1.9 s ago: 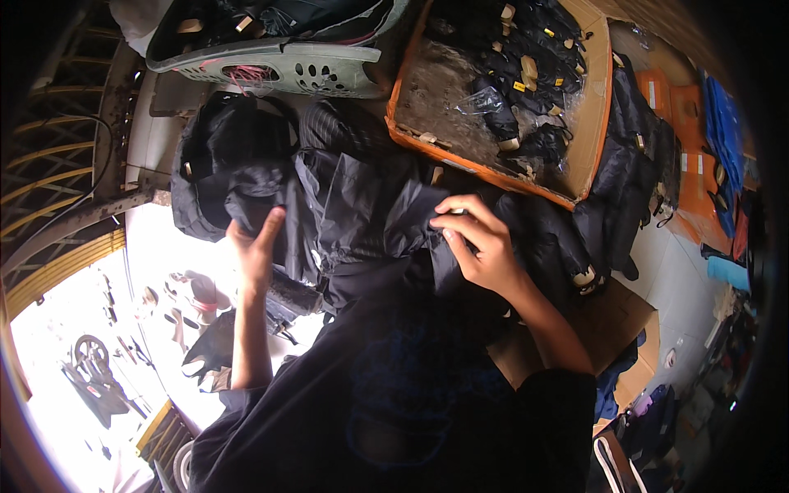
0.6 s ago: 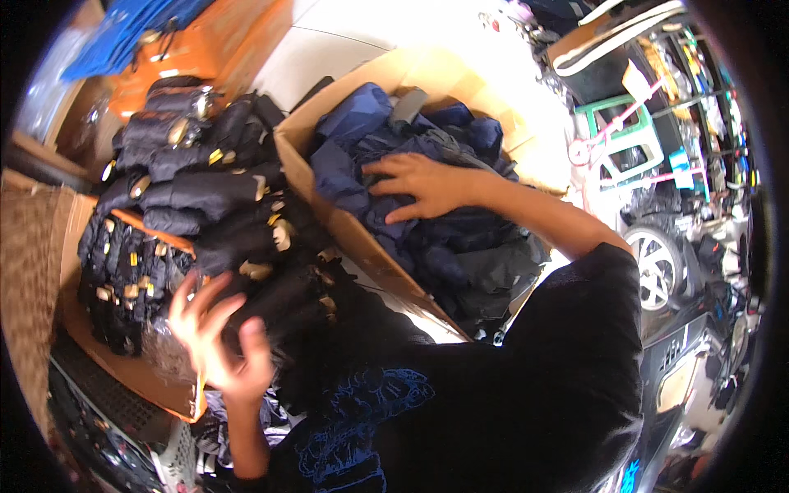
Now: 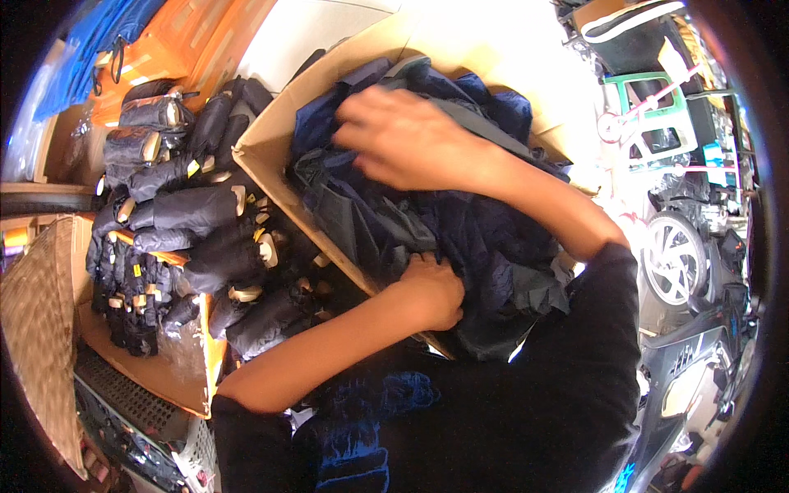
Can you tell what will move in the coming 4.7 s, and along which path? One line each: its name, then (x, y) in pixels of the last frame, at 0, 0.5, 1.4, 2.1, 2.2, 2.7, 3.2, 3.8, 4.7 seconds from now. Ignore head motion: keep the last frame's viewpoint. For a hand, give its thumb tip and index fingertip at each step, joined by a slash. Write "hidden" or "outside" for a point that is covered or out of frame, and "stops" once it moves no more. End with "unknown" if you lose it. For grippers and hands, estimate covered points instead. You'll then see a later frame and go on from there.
pile of navy and grey umbrella sleeves: (432, 216) (430, 196) (440, 203) (448, 211) (445, 207) (442, 210) (445, 203) (442, 195) (439, 205)
left hand: (452, 317)/(437, 290) (410, 256)/(386, 213) (493, 328)/(482, 289) (496, 345)/(488, 298) (494, 352)/(483, 305) (489, 354)/(471, 295) (412, 266)/(408, 238) (499, 348)/(518, 308) (394, 246)/(394, 236)
right hand: (371, 158)/(353, 137) (435, 196)/(425, 190) (428, 160)/(415, 144) (457, 206)/(422, 166) (479, 239)/(429, 198) (452, 202)/(408, 123) (503, 262)/(480, 256) (486, 165)/(479, 145) (516, 202)/(503, 163)

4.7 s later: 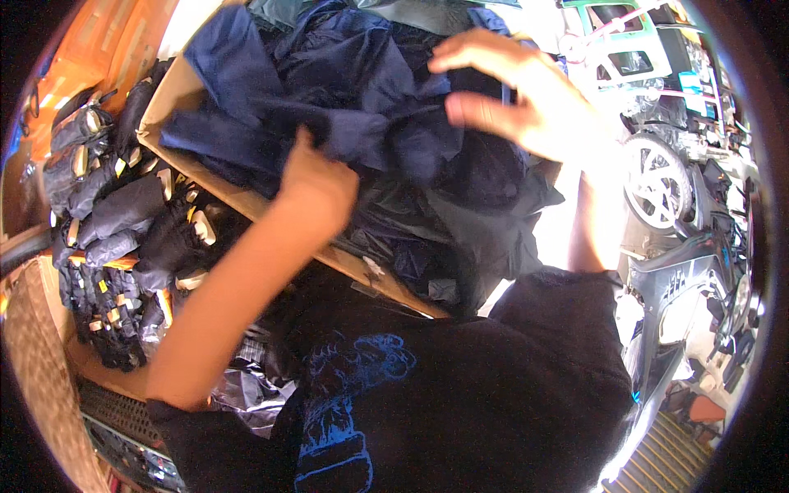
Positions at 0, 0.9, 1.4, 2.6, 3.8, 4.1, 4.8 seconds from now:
left hand: (338, 192)/(339, 181) (333, 231)/(318, 216) (351, 201)/(348, 175) (380, 255)/(372, 209) (359, 165)/(362, 131) (341, 227)/(338, 210) (371, 57)/(376, 16)
right hand: (468, 117)/(444, 73) (413, 105)/(409, 100) (405, 190)/(387, 186) (436, 163)/(418, 138) (399, 192)/(385, 182) (403, 51)/(416, 21) (365, 231)/(334, 213)

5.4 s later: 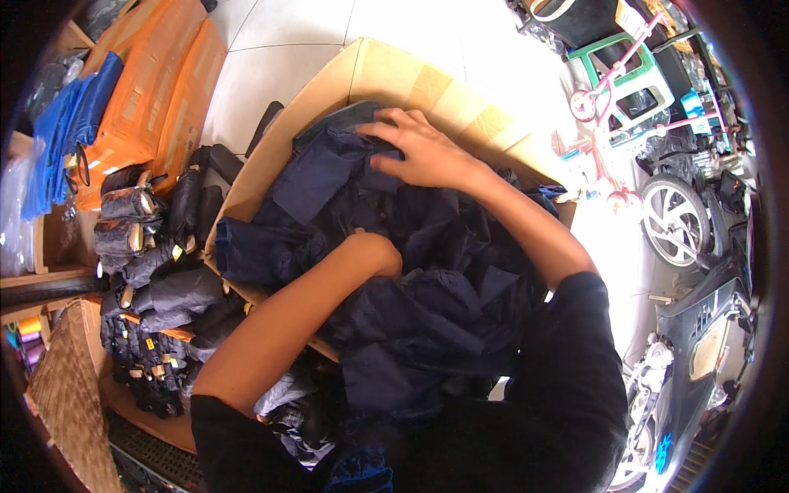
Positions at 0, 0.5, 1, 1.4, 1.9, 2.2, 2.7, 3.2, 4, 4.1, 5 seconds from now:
pile of navy and grey umbrella sleeves: (394, 253) (399, 266) (397, 266) (397, 264) (397, 270) (396, 269) (396, 272) (397, 273) (404, 272) (404, 272) (394, 264)
left hand: (382, 275)/(377, 269) (374, 230)/(362, 200) (385, 249)/(370, 232) (376, 269)/(379, 243) (384, 292)/(376, 258) (385, 300)/(382, 267) (388, 291)/(382, 266) (414, 279)/(425, 267) unknown
right hand: (378, 162)/(364, 127) (402, 282)/(372, 267) (409, 260)/(401, 237) (406, 244)/(403, 243) (427, 217)/(424, 209) (432, 254)/(419, 240) (441, 262)/(434, 258) (447, 278)/(442, 276) (415, 204)/(414, 185) (412, 208)/(409, 170) (431, 175)/(430, 174)

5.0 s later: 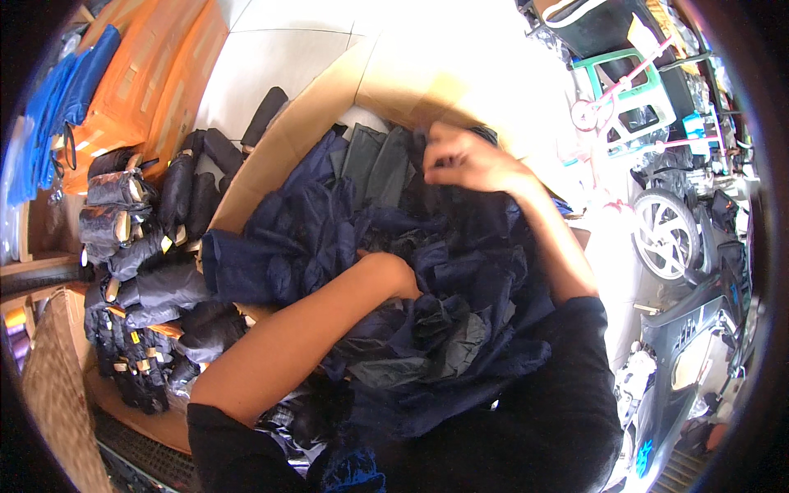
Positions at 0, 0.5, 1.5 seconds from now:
right hand: (439, 177)/(438, 175) (434, 173)/(420, 150) (429, 202)/(425, 177)

